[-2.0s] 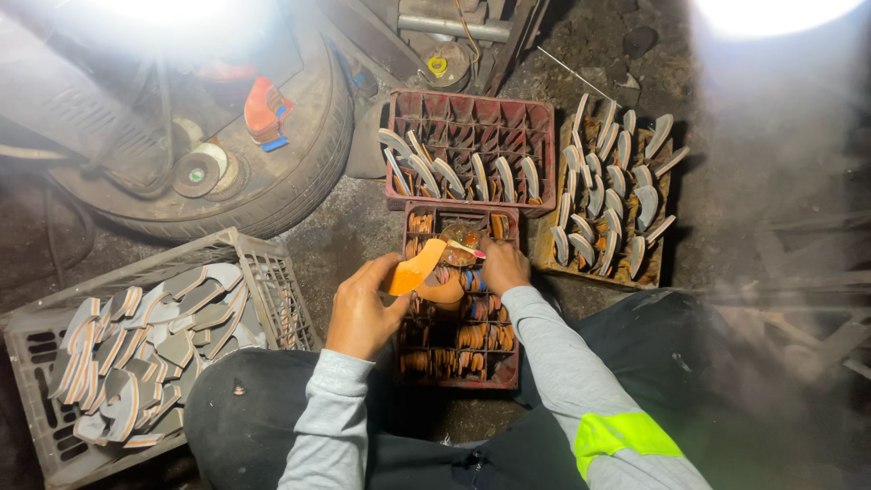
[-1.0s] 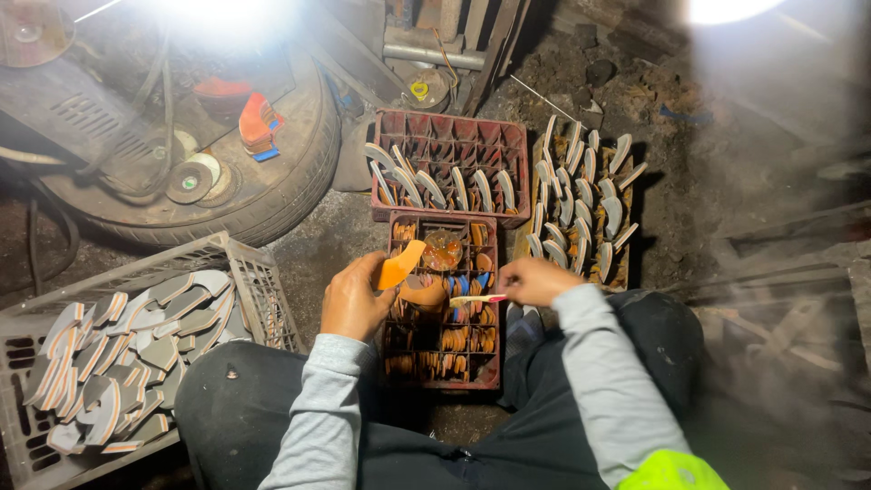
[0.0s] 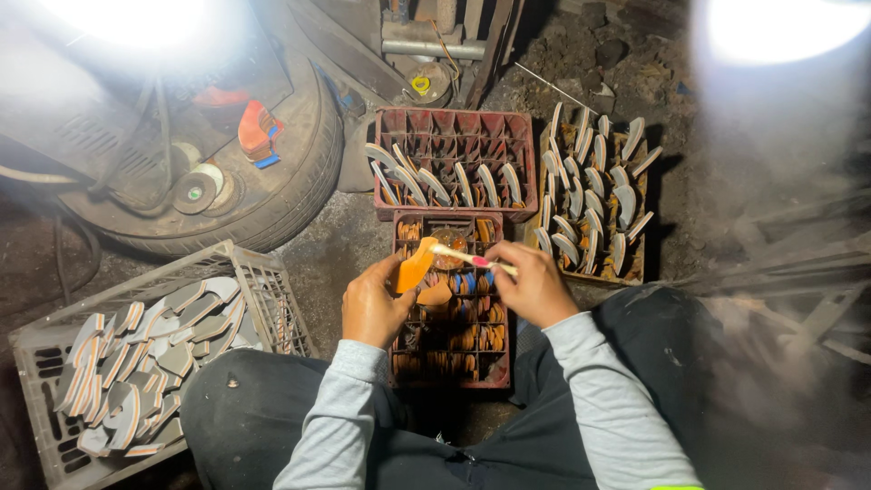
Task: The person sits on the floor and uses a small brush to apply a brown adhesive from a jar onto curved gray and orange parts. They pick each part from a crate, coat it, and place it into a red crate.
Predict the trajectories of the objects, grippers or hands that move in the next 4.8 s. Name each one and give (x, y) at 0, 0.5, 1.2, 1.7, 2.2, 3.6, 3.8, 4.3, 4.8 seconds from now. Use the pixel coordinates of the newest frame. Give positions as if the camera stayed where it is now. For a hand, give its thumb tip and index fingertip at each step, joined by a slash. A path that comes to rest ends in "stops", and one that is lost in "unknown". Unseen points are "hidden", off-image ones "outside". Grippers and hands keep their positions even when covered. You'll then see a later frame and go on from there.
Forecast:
cream and red toothbrush: (472, 259) (473, 255) (485, 237) (464, 251) (451, 276) (455, 300) (454, 310) (456, 298) (453, 261)
curved orange part: (415, 267) (415, 264) (418, 265) (412, 261) (411, 261) (467, 335) (470, 346) (480, 345) (401, 258)
left hand: (413, 288)/(397, 254) (413, 287)/(399, 256) (410, 291)/(397, 258) (411, 286)/(393, 254) (414, 284)/(394, 255) (434, 299)/(460, 312) (454, 323)/(474, 337) (455, 337)/(465, 334) (390, 274)/(405, 249)
right hand: (493, 269)/(486, 263) (492, 266)/(488, 261) (501, 251)/(496, 246) (484, 270)/(478, 263) (476, 278)/(471, 271) (478, 326)/(477, 322) (480, 337)/(476, 332) (483, 321)/(476, 320) (479, 270)/(470, 258)

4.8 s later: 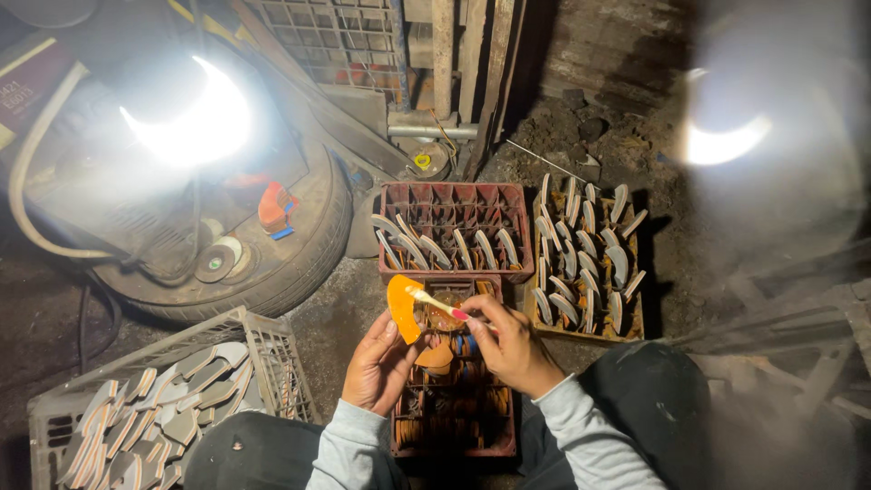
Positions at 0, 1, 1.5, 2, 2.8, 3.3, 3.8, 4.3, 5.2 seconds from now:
cream and red toothbrush: (450, 310) (460, 301) (503, 249) (522, 215) (527, 194) (514, 192) (506, 191) (514, 198) (483, 335)
curved orange part: (401, 308) (422, 310) (413, 303) (446, 343) hidden hidden hidden hidden hidden
left hand: (391, 324)/(406, 299) (404, 327)/(418, 302) (392, 323)/(408, 301) (426, 360)/(433, 353) (419, 227)/(420, 229) (433, 236)/(431, 242) (434, 242)/(433, 247) (362, 296)/(362, 281) (168, 379)/(136, 392)
right hand: (475, 318)/(467, 307) (479, 307)/(470, 301) (520, 270)/(513, 264) (532, 235)/(530, 248) (532, 213)/(531, 217) (522, 210)/(524, 209) (515, 209)/(519, 202) (517, 220)/(516, 219) (491, 374)/(495, 343)

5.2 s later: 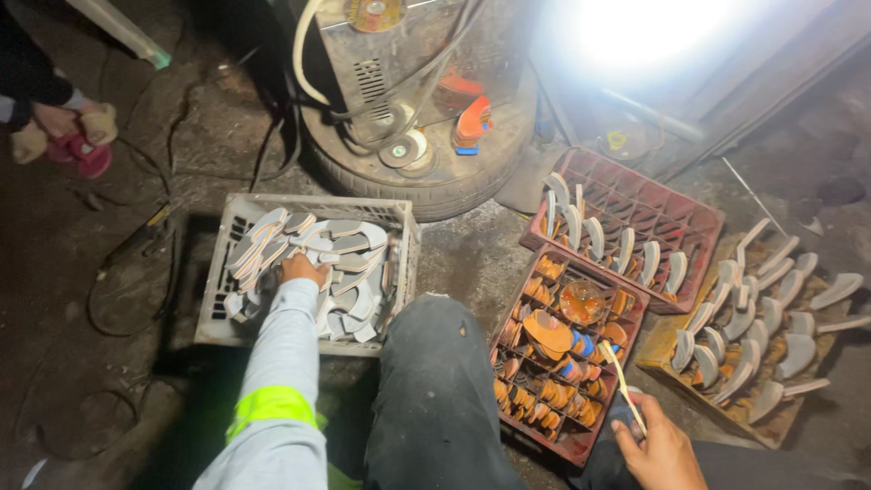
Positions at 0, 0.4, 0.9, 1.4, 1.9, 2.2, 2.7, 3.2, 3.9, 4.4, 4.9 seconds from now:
cream and red toothbrush: (622, 384) (623, 390) (653, 386) (659, 386) (661, 382) (660, 389) (659, 395) (649, 361) (616, 337) (625, 340) (616, 336)
curved gray layered part: hidden (275, 244) (342, 358) (359, 376) (366, 373) (243, 428) (350, 375) (340, 325) (598, 275) (589, 283) (589, 279)
left hand: (331, 263)/(305, 260) (316, 279)/(267, 250) (343, 379)/(341, 376) (361, 423)/(344, 408) (352, 383)/(352, 398) (226, 417)/(256, 430) (318, 379)/(348, 404) (298, 335)/(366, 349) (593, 310)/(601, 293) (581, 312)/(584, 290) (578, 304)/(586, 294)
right hand: (614, 424)/(630, 397) (616, 423)/(630, 403) (647, 426)/(661, 405) (654, 422)/(665, 404) (656, 421)/(665, 404) (654, 425)/(666, 403) (651, 427)/(662, 408) (670, 394)/(670, 381) (632, 356)/(629, 341) (641, 343)/(640, 350) (636, 354)/(629, 339)

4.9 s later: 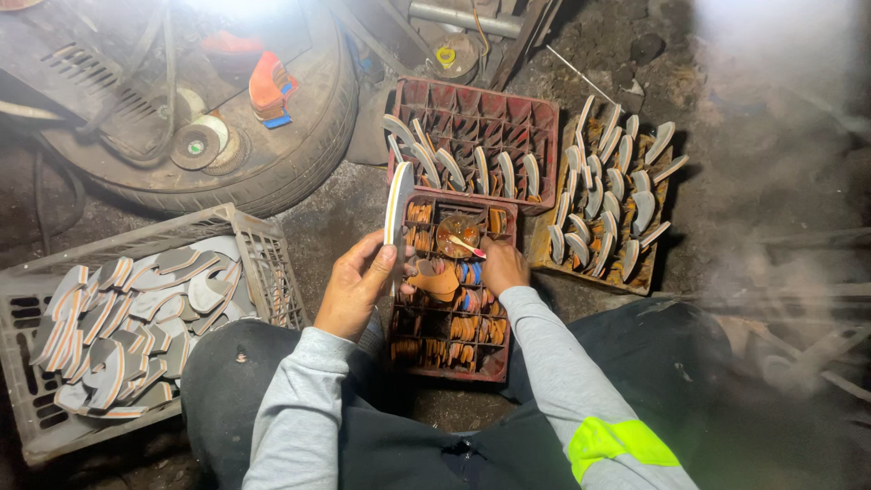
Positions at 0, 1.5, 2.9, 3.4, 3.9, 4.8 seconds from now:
cream and red toothbrush: (472, 249) (560, 194) (478, 226) (471, 223) (479, 216) (472, 221)
curved gray layered part: (396, 218) (405, 223) (421, 232) (425, 234) (419, 228) (417, 228)
left hand: (390, 250)/(402, 233) (396, 250)/(408, 230) (405, 249)/(436, 244) (412, 253)/(440, 249) (406, 253)/(433, 243) (404, 251)/(432, 240)
right hand: (493, 259)/(483, 247) (581, 224)/(574, 207) (501, 244)/(496, 233) (491, 244)/(486, 230) stops

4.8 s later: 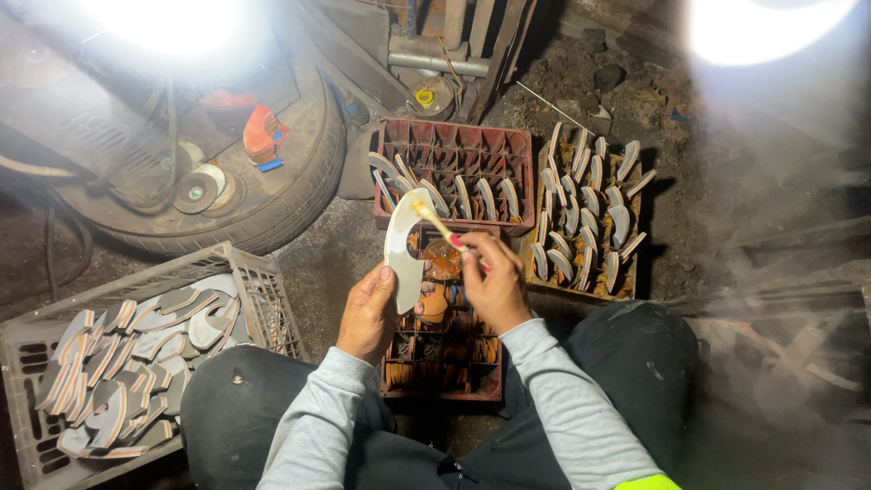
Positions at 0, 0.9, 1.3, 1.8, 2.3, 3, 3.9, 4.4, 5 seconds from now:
cream and red toothbrush: (449, 235) (457, 231) (445, 240) (441, 257) (447, 258) (463, 261) (460, 238) (460, 233) (432, 255)
left hand: (386, 267)/(412, 256) (381, 265)/(410, 256) (378, 261)/(412, 267) (374, 257)/(407, 274) (374, 258)/(407, 274) (376, 257)/(407, 274) (366, 259)/(402, 263) (373, 263)/(403, 259) (376, 263)/(404, 253)
right hand: (467, 251)/(461, 241) (475, 249)/(471, 237) (465, 258)/(457, 248) (464, 265)/(455, 256) (468, 265)/(458, 256) (476, 264)/(469, 256) (480, 255)/(475, 246) (476, 255)/(471, 243) (454, 266)/(448, 257)

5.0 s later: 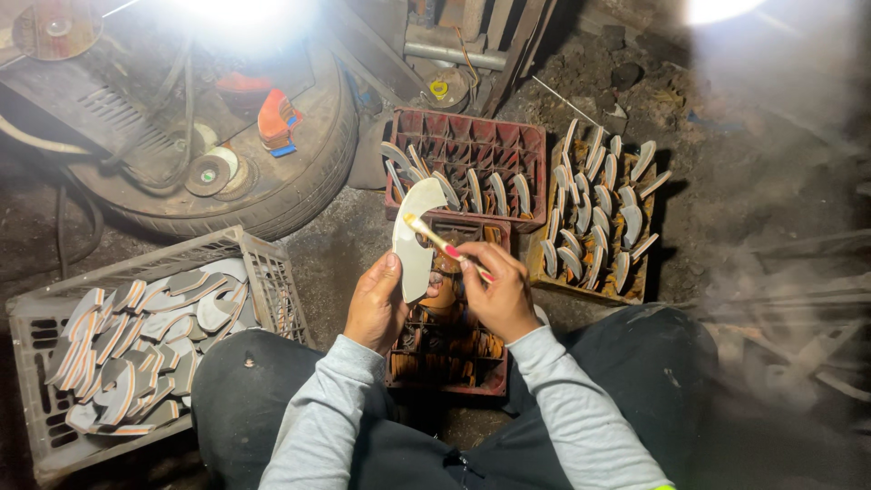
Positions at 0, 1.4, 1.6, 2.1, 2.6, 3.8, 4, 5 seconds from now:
cream and red toothbrush: (446, 248) (478, 227) (455, 245) (517, 207) (470, 259) (512, 236) (484, 260) (497, 271)
curved gray layered part: (407, 235) (418, 242) (415, 241) (408, 235) (392, 228) (407, 241) (420, 248) (446, 275)
left hand: (391, 253)/(419, 245) (402, 260)/(432, 256) (399, 259)/(428, 257) (391, 258)/(417, 243) (396, 272)/(383, 243) (380, 268)/(385, 251) (388, 255)/(394, 257) (410, 276)/(413, 279)
right hand: (468, 260)/(463, 251) (495, 246)/(489, 234) (477, 258)/(470, 250) (529, 231)/(525, 218) (487, 273)/(481, 260) (537, 244)/(526, 247) (507, 272)/(497, 262) (521, 271)/(512, 263)

